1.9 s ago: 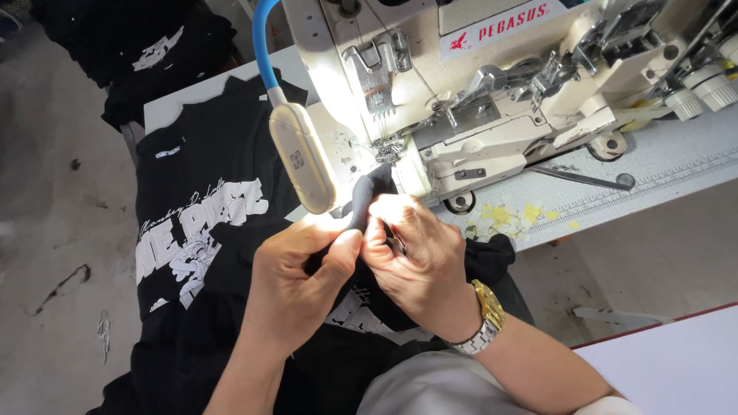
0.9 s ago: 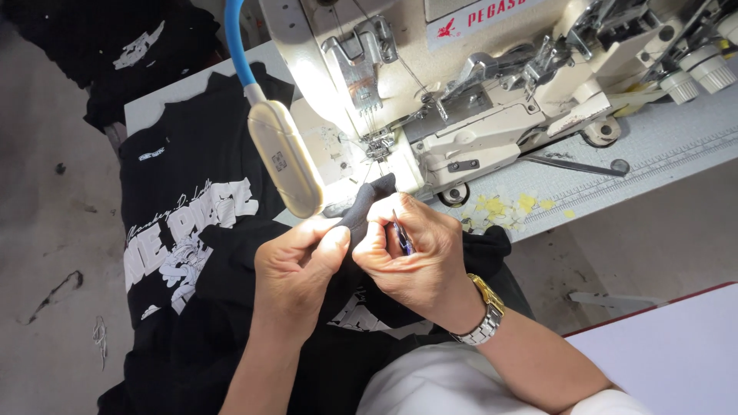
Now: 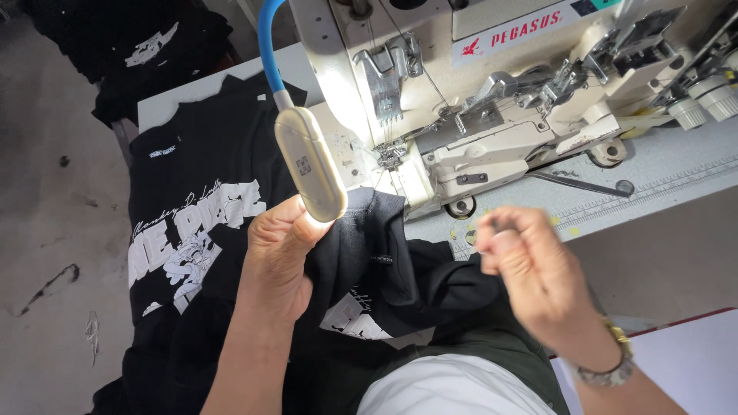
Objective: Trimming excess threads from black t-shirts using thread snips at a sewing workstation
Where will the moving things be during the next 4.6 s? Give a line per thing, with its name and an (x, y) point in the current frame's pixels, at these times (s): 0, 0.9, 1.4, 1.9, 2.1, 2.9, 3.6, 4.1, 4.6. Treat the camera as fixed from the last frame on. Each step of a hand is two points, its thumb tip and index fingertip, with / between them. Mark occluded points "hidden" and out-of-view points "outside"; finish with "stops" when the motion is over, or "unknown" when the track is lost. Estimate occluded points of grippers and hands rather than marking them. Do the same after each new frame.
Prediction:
blue-handled thread snips: (503, 231) (397, 236) (397, 236) (399, 242) (400, 243) (399, 244) (393, 243) (446, 231) (455, 219)
left hand: (326, 209)/(329, 233) (330, 213)/(324, 232) (329, 217)/(321, 238) (333, 221)/(324, 237) (334, 225)/(335, 229) (336, 222)/(339, 229) (342, 226)/(353, 208) (334, 219)/(337, 219) (340, 214)/(350, 192)
right hand: (501, 243)/(483, 231) (370, 241)/(366, 223) (370, 240)/(367, 228) (367, 243)/(369, 228) (368, 243)/(371, 225) (376, 241)/(378, 235) (378, 233)/(387, 236) (416, 221)/(417, 210) (407, 213)/(402, 220)

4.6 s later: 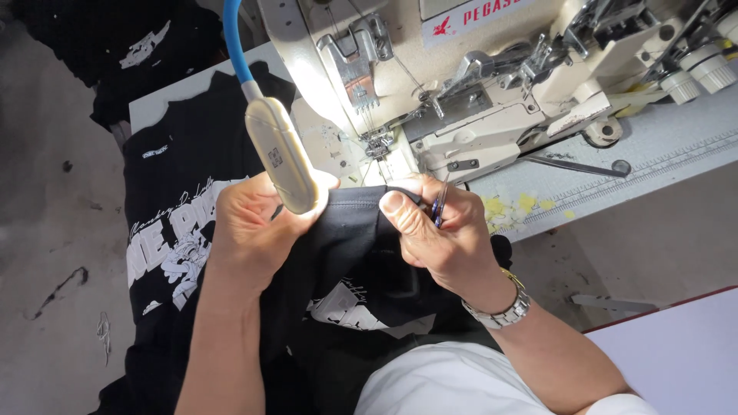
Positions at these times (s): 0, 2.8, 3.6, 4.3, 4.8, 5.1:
blue-handled thread snips: (439, 205) outside hidden hidden (364, 285) (286, 268)
black printed t-shirt: (343, 282) outside outside stops
black printed t-shirt with small white sticker: (182, 213) (182, 213) (215, 183) (206, 219) (198, 250) (229, 267)
left hand: (323, 205)/(332, 183) outside (169, 122)/(157, 132) unknown
right hand: (390, 201)/(386, 208) outside (364, 280)/(323, 255) (359, 282)/(323, 251) (373, 266)/(323, 252) (318, 256)/(232, 239)

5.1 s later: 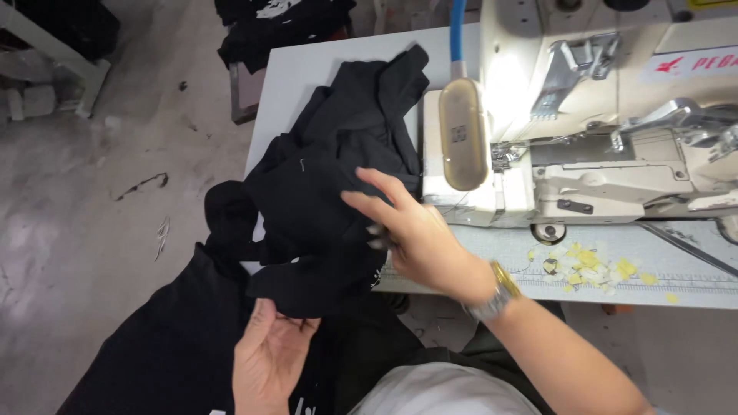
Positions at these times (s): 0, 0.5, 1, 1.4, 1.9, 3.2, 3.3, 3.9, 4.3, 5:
blue-handled thread snips: (381, 239) (326, 244) (526, 332) (484, 261) (592, 225) (585, 268) (549, 277) (535, 263) (648, 266) (632, 271)
black printed t-shirt with small white sticker: (317, 219) (311, 239) (361, 220) (392, 206) (410, 204) (416, 188) (426, 188) (423, 198) (415, 194) (414, 185)
left hand: (267, 297)/(278, 278) (269, 313)/(277, 301) (291, 220)/(291, 183) (346, 188)/(351, 164) (415, 187)/(440, 183) (477, 217)/(453, 178) (484, 222)/(460, 175) (483, 246)/(457, 224) (462, 225)/(456, 194) (459, 200)/(449, 170)
right hand: (410, 240)/(348, 195) (346, 248)/(316, 238) (500, 301)/(476, 294) (451, 281)/(448, 249) (545, 214)/(541, 204) (546, 229)/(551, 224) (513, 239)/(515, 237) (523, 242)/(513, 238) (580, 252)/(570, 263) (621, 277)/(595, 257)

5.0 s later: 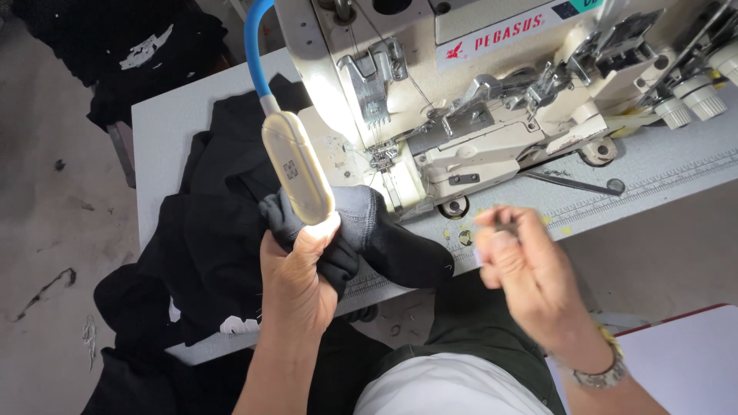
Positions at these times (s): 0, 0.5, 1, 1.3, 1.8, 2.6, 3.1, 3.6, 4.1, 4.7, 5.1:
blue-handled thread snips: (503, 231) (461, 217) (441, 221) (436, 214) (405, 251) (405, 243) (403, 239) stops
left hand: (334, 219)/(320, 190) (355, 219)/(340, 183) (372, 219)/(357, 186) (349, 216)/(347, 191) (335, 225)/(328, 232) (323, 229)/(320, 234) (325, 231)/(313, 244) (324, 234)/(327, 227) (314, 218)/(330, 199) (323, 218)/(330, 204) (312, 219)/(331, 203)
right hand: (495, 240)/(474, 228) (410, 225)/(412, 219) (399, 224)/(401, 218) (393, 217)/(400, 214) (382, 253)/(375, 241) (375, 241)/(371, 221) (377, 236)/(374, 221) (378, 238)/(374, 219) (380, 236)/(378, 219) stops

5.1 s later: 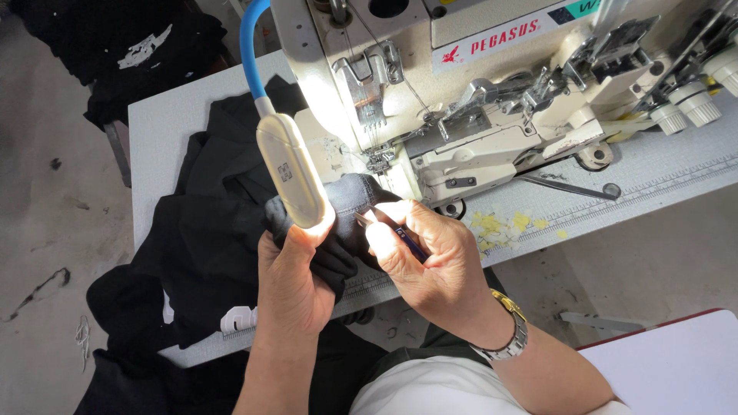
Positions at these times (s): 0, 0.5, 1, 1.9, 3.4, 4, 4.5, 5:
blue-handled thread snips: (398, 234) (401, 241) (390, 240) (385, 246) (429, 222) (418, 222) (403, 241) (399, 235)
left hand: (306, 218)/(326, 203) (317, 218)/(324, 216) (317, 223)/(322, 207) (316, 214)/(318, 210) (327, 221)/(314, 193) (350, 210)/(332, 206) (336, 212)/(320, 196) (335, 214)/(318, 197)
right hand: (376, 233)/(372, 219) (373, 232)/(377, 227) (372, 231)/(372, 224) (371, 240)/(367, 230) (394, 218)/(399, 186) (379, 225)/(399, 231) (378, 238)/(376, 226) (372, 229)/(375, 218)

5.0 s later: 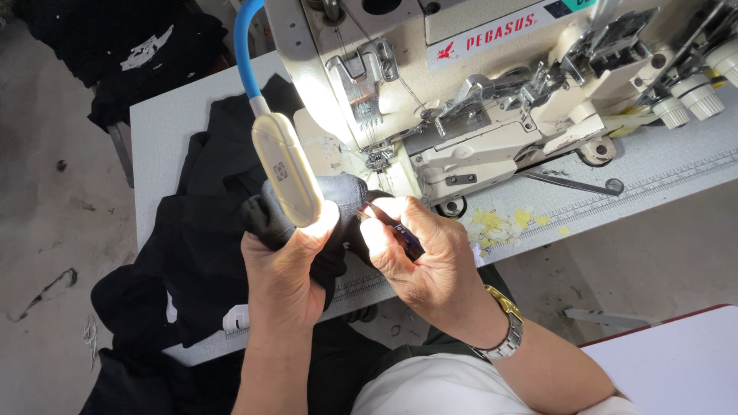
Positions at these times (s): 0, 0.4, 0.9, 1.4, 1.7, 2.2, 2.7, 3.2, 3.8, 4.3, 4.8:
blue-handled thread snips: (398, 233) (401, 232) (399, 232) (401, 238) (399, 238) (399, 237) (422, 228) (414, 201) (419, 204) (431, 203) (418, 218)
black printed t-shirt with small white sticker: (254, 225) (256, 225) (262, 226) (263, 227) (263, 227) (266, 228) (267, 225) (259, 213) (258, 206) (261, 209) (248, 219)
left hand: (333, 212)/(317, 196) (336, 212)/(318, 197) (338, 215)/(324, 207) (341, 219)/(326, 212) (338, 216)/(324, 207) (347, 221)/(329, 213) (343, 216)/(323, 210) (338, 202)/(312, 204) (316, 188)/(267, 218) (325, 192)/(277, 221) (321, 176)/(298, 169)
right hand: (371, 228)/(374, 217) (374, 228)/(377, 222) (376, 229)/(378, 211) (376, 230)/(380, 218) (375, 234)/(380, 231) (380, 231)/(382, 228) (394, 224)/(392, 223) (377, 202)/(406, 221) (384, 215)/(374, 203) (392, 212)/(381, 199) (386, 214)/(382, 205)

